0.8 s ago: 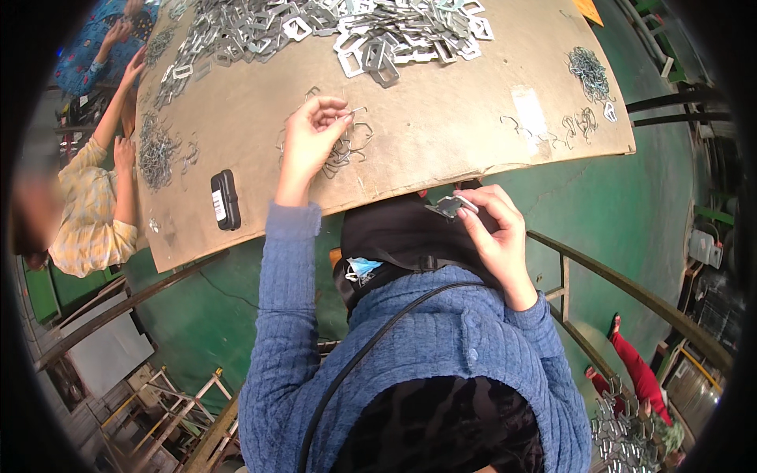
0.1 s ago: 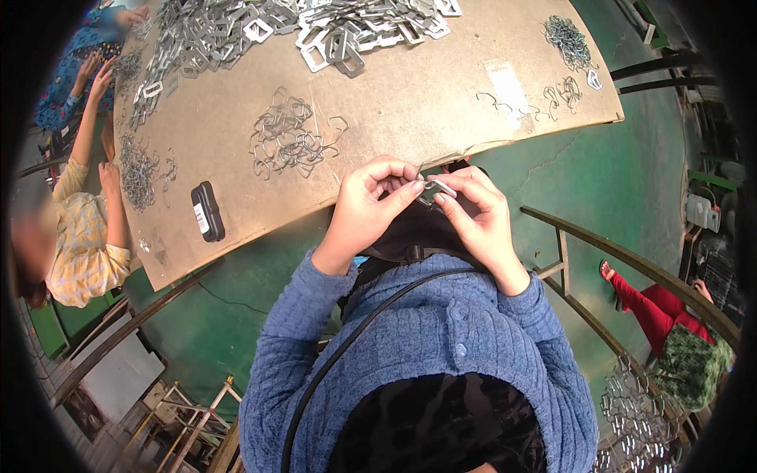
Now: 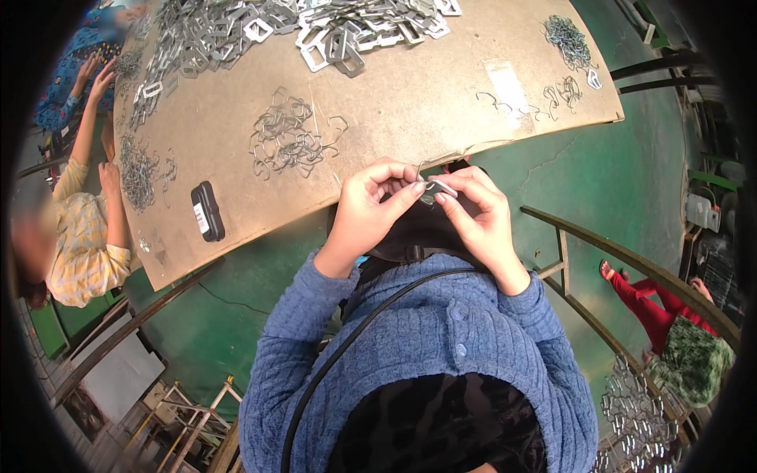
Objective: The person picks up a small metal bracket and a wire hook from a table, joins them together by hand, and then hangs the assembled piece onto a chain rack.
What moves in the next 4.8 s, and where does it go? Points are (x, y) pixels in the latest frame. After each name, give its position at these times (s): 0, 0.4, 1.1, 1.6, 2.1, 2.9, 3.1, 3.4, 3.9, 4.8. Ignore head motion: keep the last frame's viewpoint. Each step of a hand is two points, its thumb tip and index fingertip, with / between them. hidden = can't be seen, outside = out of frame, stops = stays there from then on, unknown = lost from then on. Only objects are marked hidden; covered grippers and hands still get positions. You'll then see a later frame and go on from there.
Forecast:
chain of linked metal brackets: (440, 192) (437, 196) (427, 203) (420, 213) (419, 210) (421, 206) (425, 209) (398, 205) (402, 204) (418, 199)
curved wire hook: (422, 175) (436, 180) (422, 193) (417, 202) (419, 200) (423, 200) hidden hidden hidden hidden
flat metal bracket: (338, 45) (338, 45) (352, 131) (397, 183) (388, 182) (405, 191) (410, 209) (393, 219) (398, 210) (415, 196)
curved wire hook: (339, 124) (339, 124) (339, 124) (339, 124) (339, 124) (339, 124) (339, 124) (339, 124) (351, 125) (435, 174)
left hand: (418, 188)/(417, 179) (411, 158)/(411, 145) (356, 122)/(357, 111) (397, 162)/(411, 168) (375, 154)/(407, 147) (405, 193)/(403, 167) (411, 213)/(408, 204) (395, 223)/(391, 215) (399, 215)/(395, 205) (434, 198)/(421, 189)
right hand: (438, 197)/(435, 179) (440, 197)/(442, 187) (430, 207)/(432, 196) (426, 215)/(425, 203) (427, 212)/(427, 202) (430, 208)/(430, 198) (427, 211)/(428, 195) (407, 145)/(410, 134) (360, 115)/(365, 108) (436, 193)/(444, 185)

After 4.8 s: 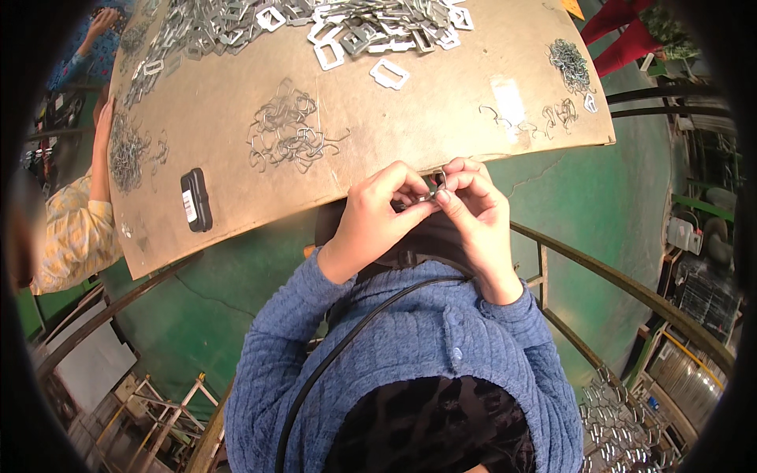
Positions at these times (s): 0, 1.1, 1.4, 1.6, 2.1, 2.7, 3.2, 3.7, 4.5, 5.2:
chain of linked metal brackets: (416, 203) (427, 201) (420, 202) (418, 201) (412, 199) (429, 198) (435, 198) (440, 201) stops
curved wire hook: (439, 179) (438, 191) (432, 198) hidden hidden hidden hidden hidden hidden hidden
flat metal bracket: (389, 74) (411, 172) (411, 181) (432, 201) (432, 200) (453, 184) (451, 190) (449, 198) (441, 202) hidden
curved wire hook: (342, 135) (342, 135) (342, 135) (342, 135) (343, 133) (423, 166) (425, 174) (446, 185) hidden hidden
flat metal bracket: (329, 54) (329, 54) (329, 54) (329, 54) (329, 54) (329, 54) (329, 54) (329, 54) (402, 145) (420, 176)
left hand: (432, 203)/(420, 193) (416, 155)/(413, 158) (417, 179)/(414, 174) (431, 205)/(429, 196) (342, 144)/(333, 139) (422, 172)/(411, 156) (420, 168)/(408, 160) (369, 85)/(362, 69) (387, 142)/(388, 126) (411, 184)/(408, 159)

